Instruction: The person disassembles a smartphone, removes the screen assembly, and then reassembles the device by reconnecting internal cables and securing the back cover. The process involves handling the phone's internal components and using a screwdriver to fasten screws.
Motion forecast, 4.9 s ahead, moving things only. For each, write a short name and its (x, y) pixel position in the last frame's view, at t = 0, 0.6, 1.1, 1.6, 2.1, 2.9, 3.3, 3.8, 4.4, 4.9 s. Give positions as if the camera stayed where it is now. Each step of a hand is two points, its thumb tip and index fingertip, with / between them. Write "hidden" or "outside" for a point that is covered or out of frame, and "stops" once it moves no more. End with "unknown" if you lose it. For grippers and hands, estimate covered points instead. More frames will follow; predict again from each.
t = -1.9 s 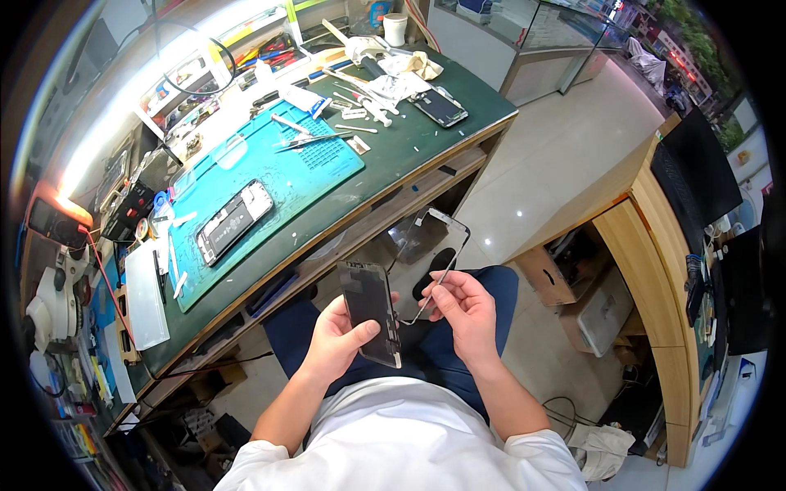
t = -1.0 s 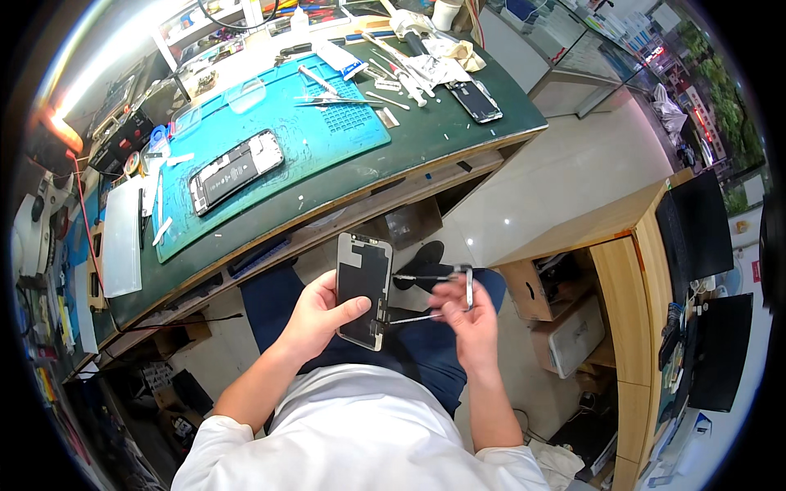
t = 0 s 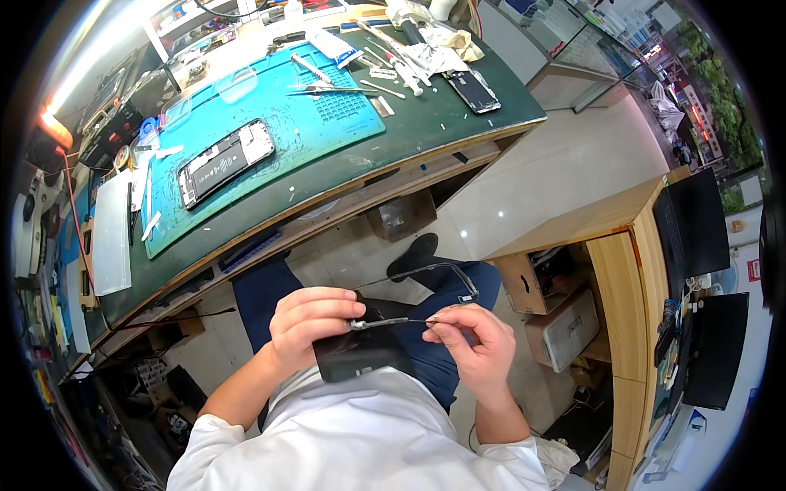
black phone screen assembly: (356, 346) (369, 356) (368, 354) (368, 344) (357, 308) (363, 313) (363, 310) (364, 307) (367, 298) (371, 298)
thin phone screen bezel frame: (414, 293) (432, 292) (429, 290) (430, 288) (451, 270) (450, 269) (449, 267) (436, 264) (426, 243) (426, 243)
left hand: (359, 328)/(347, 323) (360, 343)/(359, 336) (360, 340)/(359, 331) (365, 335)/(360, 326) (362, 319)/(359, 300) (368, 324)/(370, 303) (368, 321)/(371, 301) (369, 316)/(370, 298) (370, 301)/(373, 288) (372, 300)/(377, 289)
right hand: (440, 325)/(440, 319) (442, 332)/(466, 321) (439, 330)/(466, 305) (437, 326)/(475, 298) (454, 309)/(487, 286) (453, 307)/(484, 284) (453, 303)/(481, 280) (464, 270)/(462, 262) (447, 246)/(446, 243) (447, 249)/(446, 246)

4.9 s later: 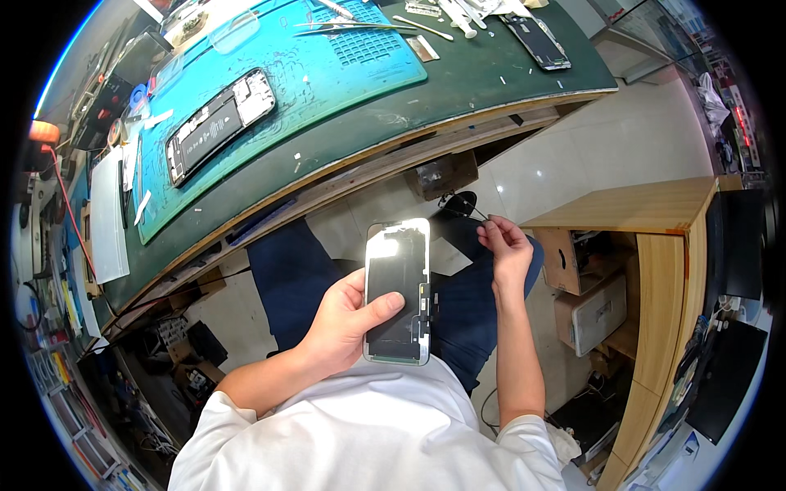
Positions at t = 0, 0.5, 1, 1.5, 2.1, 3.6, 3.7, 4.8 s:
black phone screen assembly: (398, 291) (397, 287) (397, 284) (386, 275) (328, 256) (316, 265) (317, 264) (394, 285)
thin phone screen bezel frame: (467, 212) (466, 214) (466, 216) (460, 227) (461, 230) (462, 226) (463, 227) (390, 295)
left hand: (399, 296)/(407, 278) (400, 303)/(402, 279) (401, 303)/(405, 275) (382, 303)/(388, 275) (330, 293)/(331, 258) (327, 296)/(314, 247) (328, 295)/(314, 246) (385, 301)/(394, 275)
right hand: (490, 223)/(489, 218) (489, 223)/(488, 219) (486, 224)/(486, 221) (486, 225)/(485, 221) (482, 230)/(481, 227) (481, 229)/(481, 225) (482, 229)/(483, 226) (457, 285)/(467, 277)

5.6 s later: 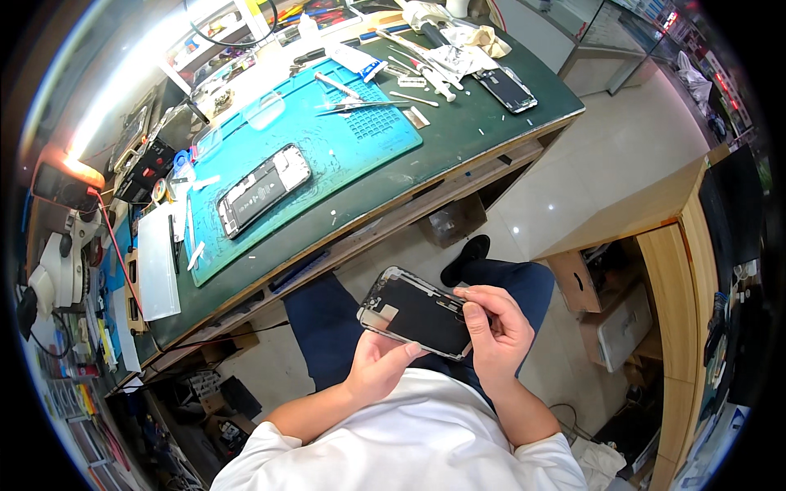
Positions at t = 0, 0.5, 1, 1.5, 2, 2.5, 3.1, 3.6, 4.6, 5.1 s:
black phone screen assembly: (418, 313) (421, 318) (416, 314) (413, 315) (426, 339) (436, 362) (426, 360) (426, 364) (422, 357) (427, 356)
thin phone screen bezel frame: (416, 313) (422, 313) (416, 312) (413, 314) (426, 339) (436, 362) (431, 388) (431, 399) (428, 392) (432, 355)
left hand: (413, 352)/(422, 309) (414, 349)/(420, 306) (410, 341)/(418, 306) (409, 339)/(413, 306) (339, 319)/(372, 266) (417, 362)/(422, 347) (402, 383)/(406, 387) (401, 388)/(395, 398) (396, 381)/(393, 386) (418, 355)/(414, 346)
right hand: (466, 306)/(467, 296) (477, 306)/(471, 290) (470, 311)/(464, 300) (466, 312)/(463, 298) (473, 327)/(471, 316) (471, 358)/(468, 348) (470, 383)/(462, 384) (468, 397)/(462, 396) (466, 388)/(461, 388) (467, 355)/(472, 350)

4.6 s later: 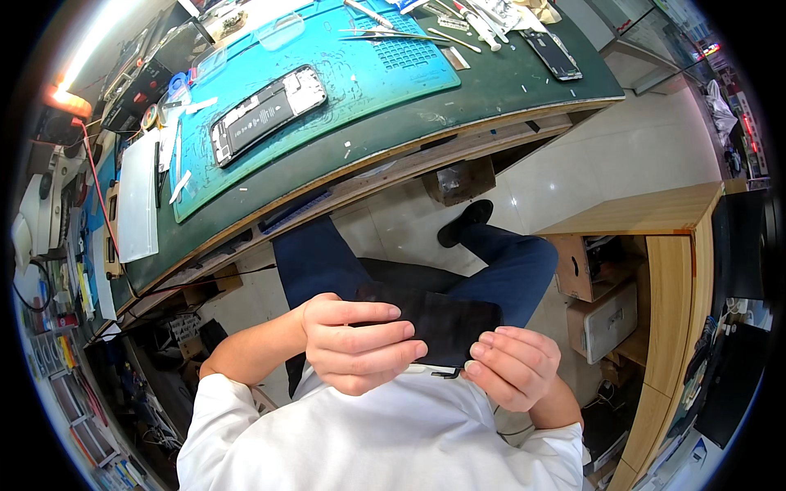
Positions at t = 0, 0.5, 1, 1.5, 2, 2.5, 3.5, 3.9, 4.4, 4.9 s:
black phone screen assembly: (430, 325) (435, 324) (432, 320) (431, 318) (435, 319) (437, 316) (435, 308) (449, 294) (446, 297) (452, 311)
thin phone screen bezel frame: (432, 366) (441, 323) (432, 319) (431, 317) (435, 317) (437, 315) (435, 306) (445, 293) (450, 290) (468, 290)
left hand: (399, 350)/(394, 355) (424, 321)/(424, 312) (424, 304)/(427, 292) (423, 298)/(429, 285) (422, 309)/(434, 276) (430, 308)/(434, 267) (415, 295)/(423, 271) (427, 283)/(423, 244) (446, 258)/(454, 245) (467, 258)/(474, 248)
right hand: (472, 365)/(468, 366) (476, 328)/(487, 324) (479, 305)/(485, 297) (478, 300)/(480, 293) (475, 300)/(478, 294) (472, 287)/(468, 291) (466, 293)/(458, 281) (480, 288)/(472, 280) (465, 312)/(461, 278) (479, 299)/(458, 293)

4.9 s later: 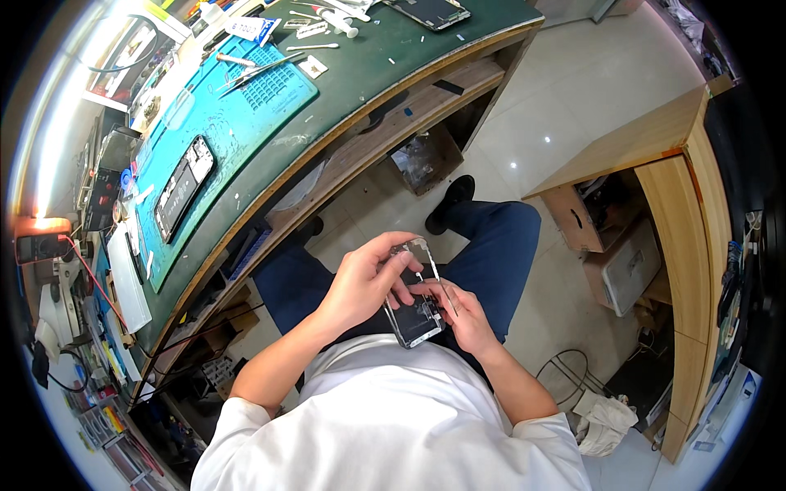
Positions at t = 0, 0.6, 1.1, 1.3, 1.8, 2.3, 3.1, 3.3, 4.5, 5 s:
black phone screen assembly: (413, 311) (416, 294) (487, 241) (501, 239) (509, 253) (510, 281) (508, 275) (508, 273) (421, 246) (209, 208)
thin phone screen bezel frame: (418, 287) (417, 289) (379, 251) (396, 204) hidden hidden hidden hidden hidden hidden
left hand: (405, 256)/(416, 242) (409, 255)/(413, 250) (353, 230)/(359, 232) (376, 181)/(379, 184) (416, 169)/(403, 166) (387, 153)/(380, 153) (382, 160)/(371, 154) (389, 172)/(381, 174) (387, 277)/(389, 251) (158, 251)/(147, 218)
right hand: (438, 293)/(418, 290) (440, 285)/(420, 281) (495, 255)/(494, 246) (509, 255)/(509, 246) (515, 268)/(517, 258) (512, 290)/(514, 285) (512, 284)/(514, 280) (512, 283)/(515, 279) (419, 269)/(426, 236) (228, 210)/(197, 149)

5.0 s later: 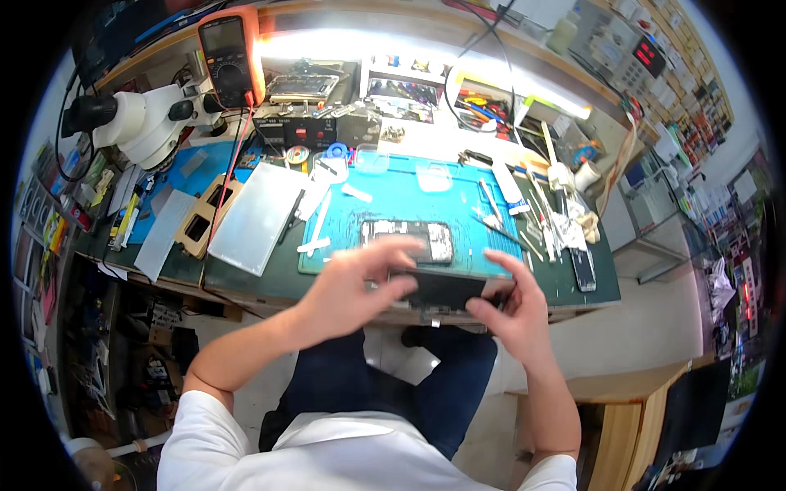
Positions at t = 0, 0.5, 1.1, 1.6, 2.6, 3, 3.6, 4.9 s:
black phone screen assembly: (452, 292) (408, 173) (416, 201) (406, 201) (404, 200) (400, 199) stops
left hand: (407, 281)/(414, 249) (388, 184)/(390, 177) (375, 240)/(377, 225) (389, 236)/(390, 216) (390, 236)/(391, 222) (394, 235)/(393, 221) (386, 228)/(392, 218) (389, 270)/(388, 233)
right hand: (469, 309)/(481, 258) (431, 192)/(435, 167) (444, 204)/(436, 183) (435, 201)/(427, 182) (432, 202)/(425, 184) stops

